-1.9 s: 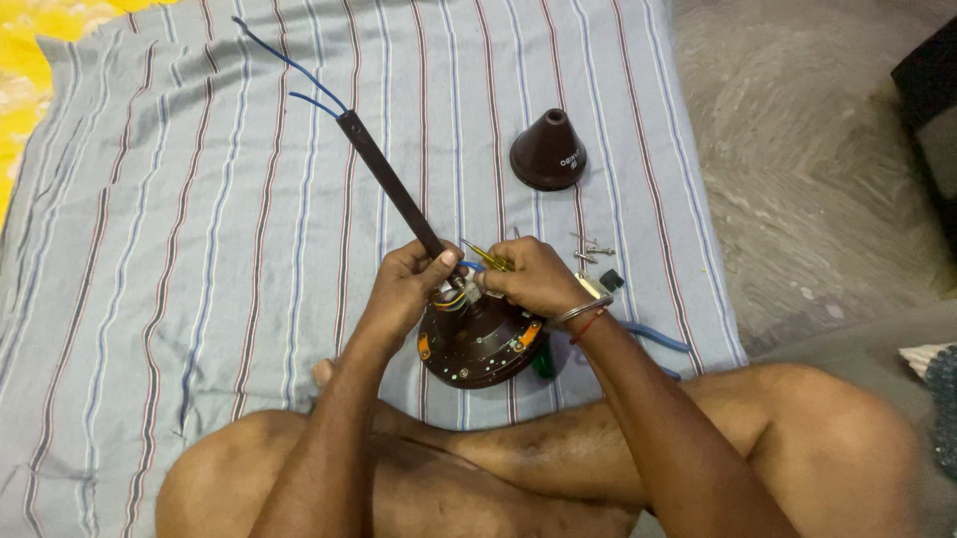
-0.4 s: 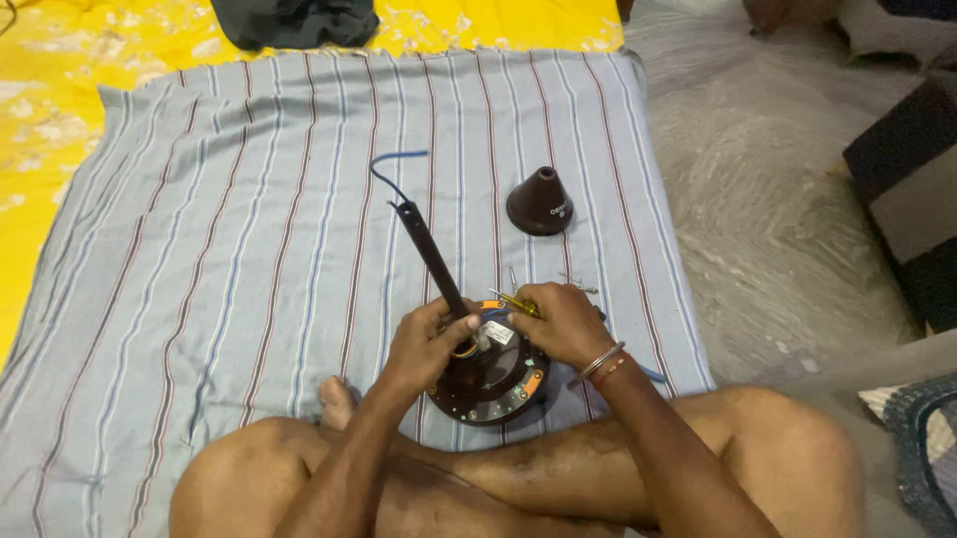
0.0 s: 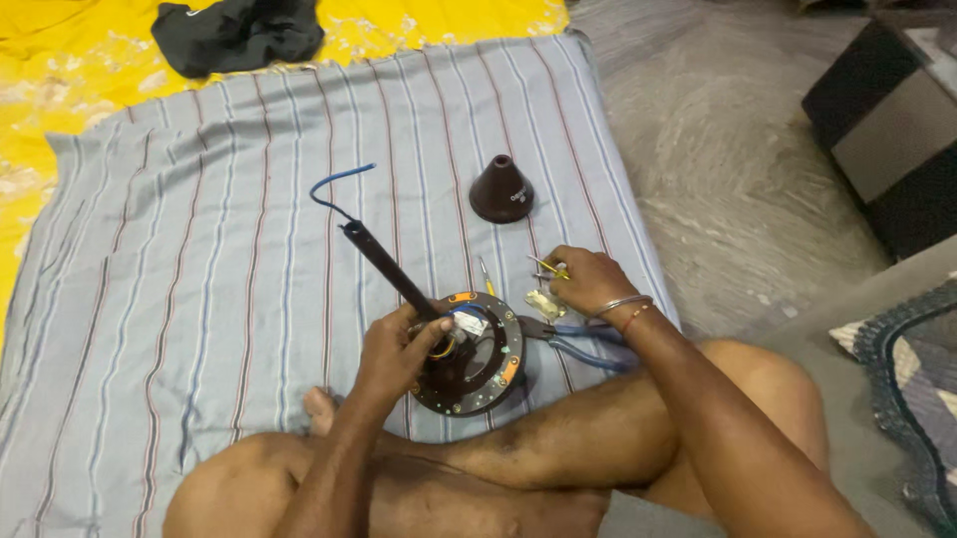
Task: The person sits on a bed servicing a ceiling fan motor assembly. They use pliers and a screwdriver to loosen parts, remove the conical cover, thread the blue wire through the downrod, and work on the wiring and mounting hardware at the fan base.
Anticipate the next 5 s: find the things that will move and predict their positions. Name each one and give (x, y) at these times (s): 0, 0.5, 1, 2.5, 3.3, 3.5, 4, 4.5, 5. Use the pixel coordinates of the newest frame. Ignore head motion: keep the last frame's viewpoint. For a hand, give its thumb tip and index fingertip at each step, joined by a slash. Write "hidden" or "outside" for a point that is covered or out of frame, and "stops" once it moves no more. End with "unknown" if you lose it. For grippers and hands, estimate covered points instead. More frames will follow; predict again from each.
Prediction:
brown ceiling fan motor with downrod: (461, 348) (462, 352) (439, 347) stops
blue-handled pliers: (565, 338) (565, 338) (550, 334) (475, 399) (472, 392) (475, 391) (480, 388) (477, 390) (490, 377)
yellow tester screwdriver: (552, 269) (577, 283) (581, 294) stops
left hand: (453, 316)/(450, 304) (445, 330)/(441, 312) (424, 317)/(412, 316) (431, 337)/(427, 308) (429, 333)/(430, 306) (435, 324)/(429, 301) (433, 315)/(425, 310) stops
right hand: (538, 281)/(539, 260) (578, 292)/(583, 284) (571, 353)/(575, 326) (502, 436)/(481, 419) (502, 412)/(472, 401) (498, 412)/(469, 400) (493, 419)/(471, 398) (500, 412)/(470, 397) (513, 416)/(499, 389)

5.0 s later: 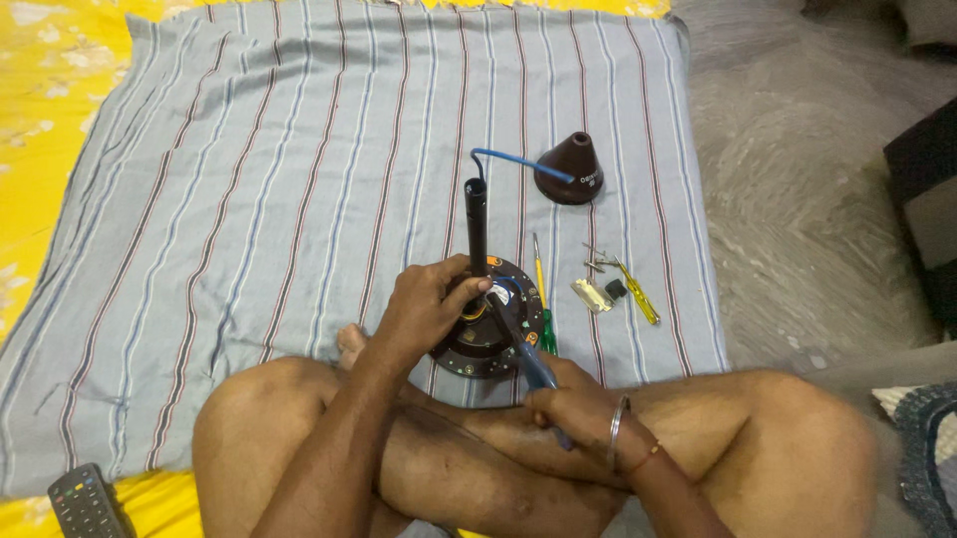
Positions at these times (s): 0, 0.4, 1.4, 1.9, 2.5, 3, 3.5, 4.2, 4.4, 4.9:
blue-handled pliers: (528, 359) (529, 375) (517, 369) (522, 368) (520, 355) (590, 313) (624, 314) stops
left hand: (490, 282)/(479, 272) (489, 282)/(480, 270) (488, 282)/(480, 275) (488, 281)/(479, 270) (489, 282)/(483, 266) (487, 279)/(479, 267) (479, 297)/(481, 267) (471, 299)/(464, 289) (468, 300)/(462, 288) (464, 295)/(458, 286)
right hand: (535, 401)/(524, 371) (535, 412)/(513, 396) (530, 396)/(496, 383) (526, 401)/(505, 381) (528, 400)/(525, 371) (613, 358)/(615, 341) (539, 323)/(549, 311) (487, 299)/(490, 292) stops

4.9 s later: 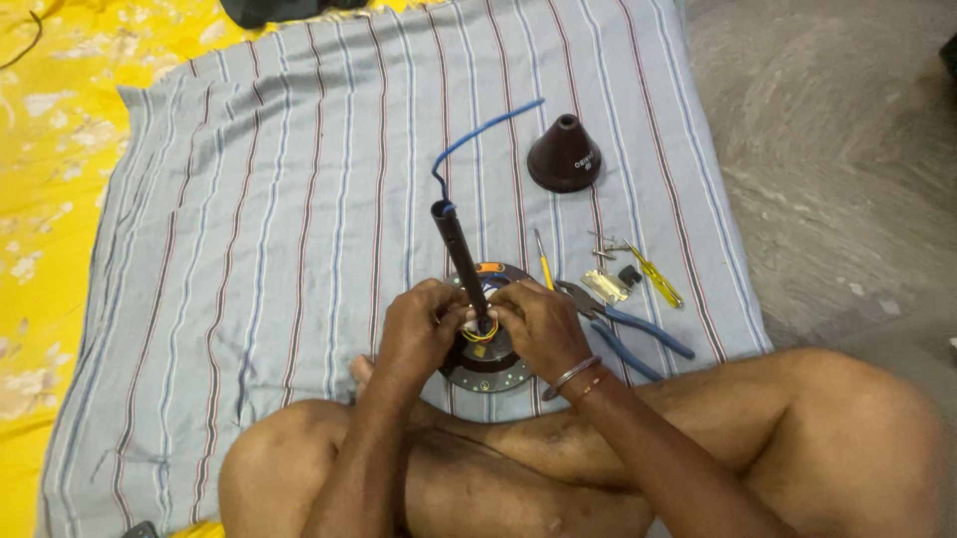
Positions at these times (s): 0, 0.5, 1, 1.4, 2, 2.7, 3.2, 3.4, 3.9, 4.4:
brown ceiling fan motor with downrod: (484, 330) (480, 323) (490, 326) (483, 344) (482, 342) (474, 341) (460, 319) (460, 319) (460, 319) (472, 334)
blue-handled pliers: (613, 323) (613, 323) (613, 323) (593, 330) (543, 414) (517, 400) (498, 404) (493, 411) (466, 431) (486, 408)
left hand: (470, 312)/(463, 303) (467, 311)/(463, 301) (472, 312)/(465, 300) (474, 325)/(469, 298) (483, 321)/(482, 294) (480, 320)/(469, 304) (535, 351)/(541, 348) (537, 360)/(542, 354) (515, 349)/(513, 349) (463, 317)/(462, 281)
right hand: (494, 312)/(496, 301) (488, 310)/(495, 300) (523, 318)/(529, 304) (617, 351)/(626, 322) (599, 456)/(566, 403) (576, 432)/(553, 384) (546, 426)/(545, 424) (540, 438)/(545, 446) (559, 470)/(514, 422) (556, 436)/(522, 405)

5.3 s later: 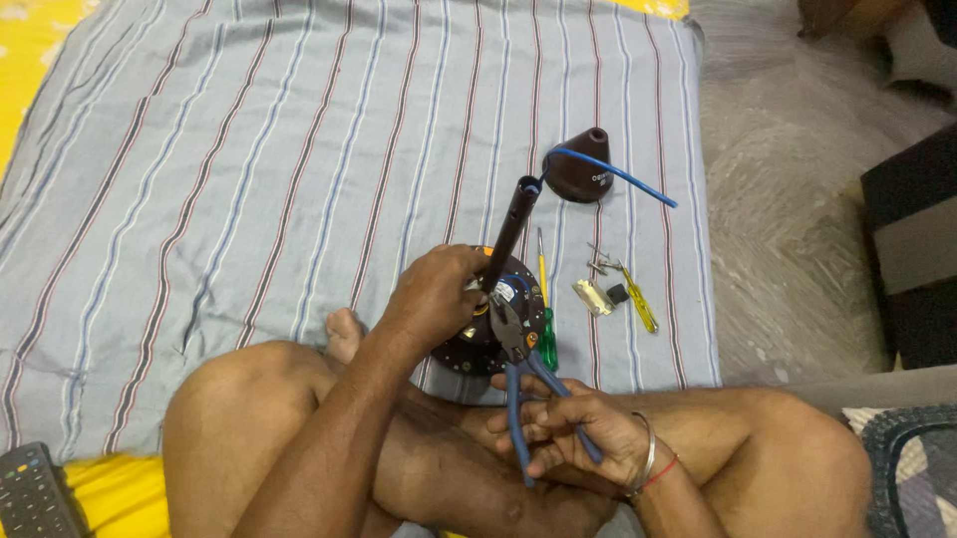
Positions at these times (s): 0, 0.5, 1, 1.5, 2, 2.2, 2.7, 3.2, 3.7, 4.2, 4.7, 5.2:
left hand: (473, 296)/(489, 269) (474, 293)/(489, 268) (492, 291)/(485, 270) stops
right hand: (537, 416)/(498, 385) (541, 409)/(498, 381) (536, 410)/(504, 381) (534, 412)/(503, 384) (531, 409)/(492, 383) (527, 406)/(492, 382) (523, 412)/(498, 388) (525, 405)/(491, 383) (528, 405)/(491, 384) (519, 411)/(512, 396) (532, 406)/(496, 383) (512, 417)/(505, 409)

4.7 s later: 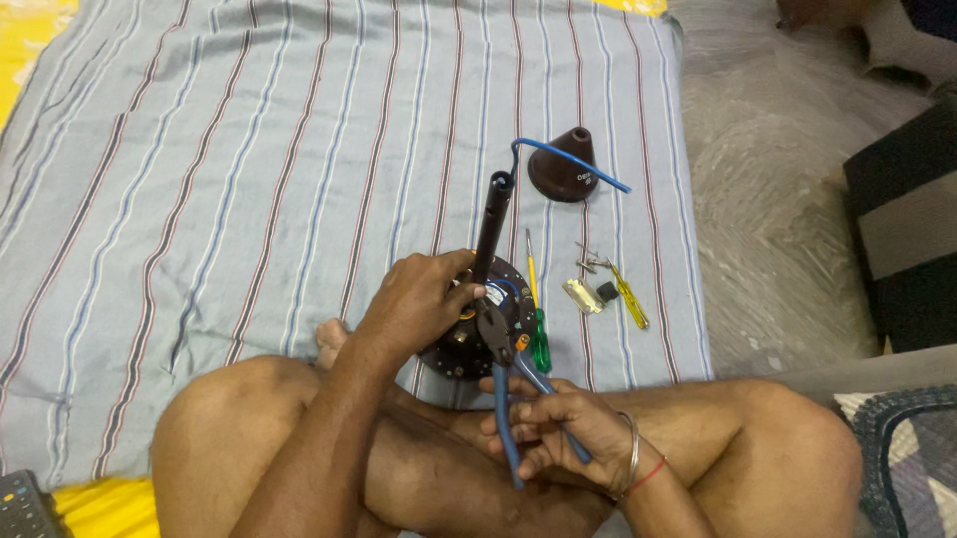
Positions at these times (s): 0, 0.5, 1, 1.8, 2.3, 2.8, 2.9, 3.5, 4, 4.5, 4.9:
blue-handled pliers: (513, 377) (509, 376) (509, 373) (528, 367) (579, 317) (589, 323) stops
left hand: (483, 290)/(475, 270) (483, 290)/(475, 270) (482, 290)/(476, 266) (482, 290)/(480, 262) (481, 291)/(476, 265) (460, 301)/(456, 277) (457, 298)/(455, 281) (465, 293)/(457, 278) stops
right hand: (526, 408)/(491, 387) (508, 420)/(501, 413) (517, 410)/(495, 391) (539, 411)/(536, 368) (596, 345)/(601, 323) (486, 308)/(492, 302) (480, 301)/(488, 298) (478, 298)/(480, 282) stops

